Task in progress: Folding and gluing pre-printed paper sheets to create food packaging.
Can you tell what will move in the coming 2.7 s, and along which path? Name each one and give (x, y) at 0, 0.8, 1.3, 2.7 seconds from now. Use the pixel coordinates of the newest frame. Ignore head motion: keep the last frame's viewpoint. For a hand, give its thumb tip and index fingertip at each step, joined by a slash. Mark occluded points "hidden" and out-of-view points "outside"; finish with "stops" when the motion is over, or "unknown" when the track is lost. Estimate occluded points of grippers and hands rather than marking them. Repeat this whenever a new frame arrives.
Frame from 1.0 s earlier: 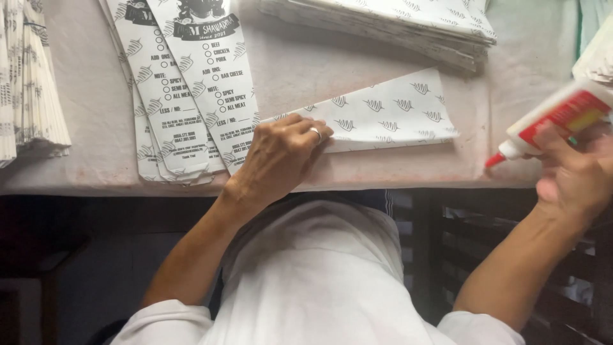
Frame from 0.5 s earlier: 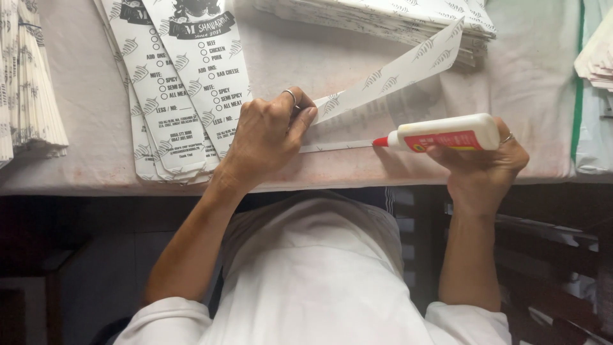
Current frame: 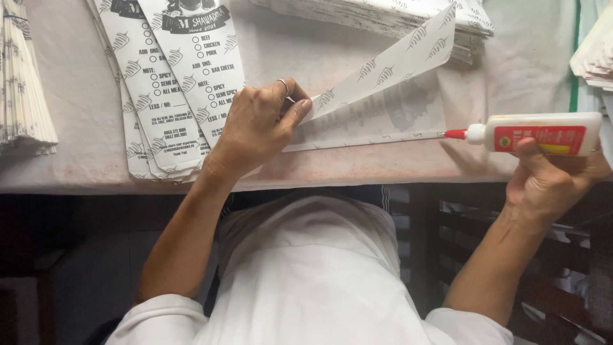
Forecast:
white glue bottle with red nozzle: (534, 134) (358, 138) (442, 126) (523, 130)
folded patterned paper wrapper: (372, 101) (356, 93) (355, 107) (353, 120)
left hand: (307, 102)/(304, 112) (300, 92)/(299, 99) (311, 123)/(309, 118) (305, 173)/(292, 145)
right hand: (520, 136)/(566, 134) (348, 150)/(377, 138) (431, 145)/(451, 144) (520, 121)/(525, 115)

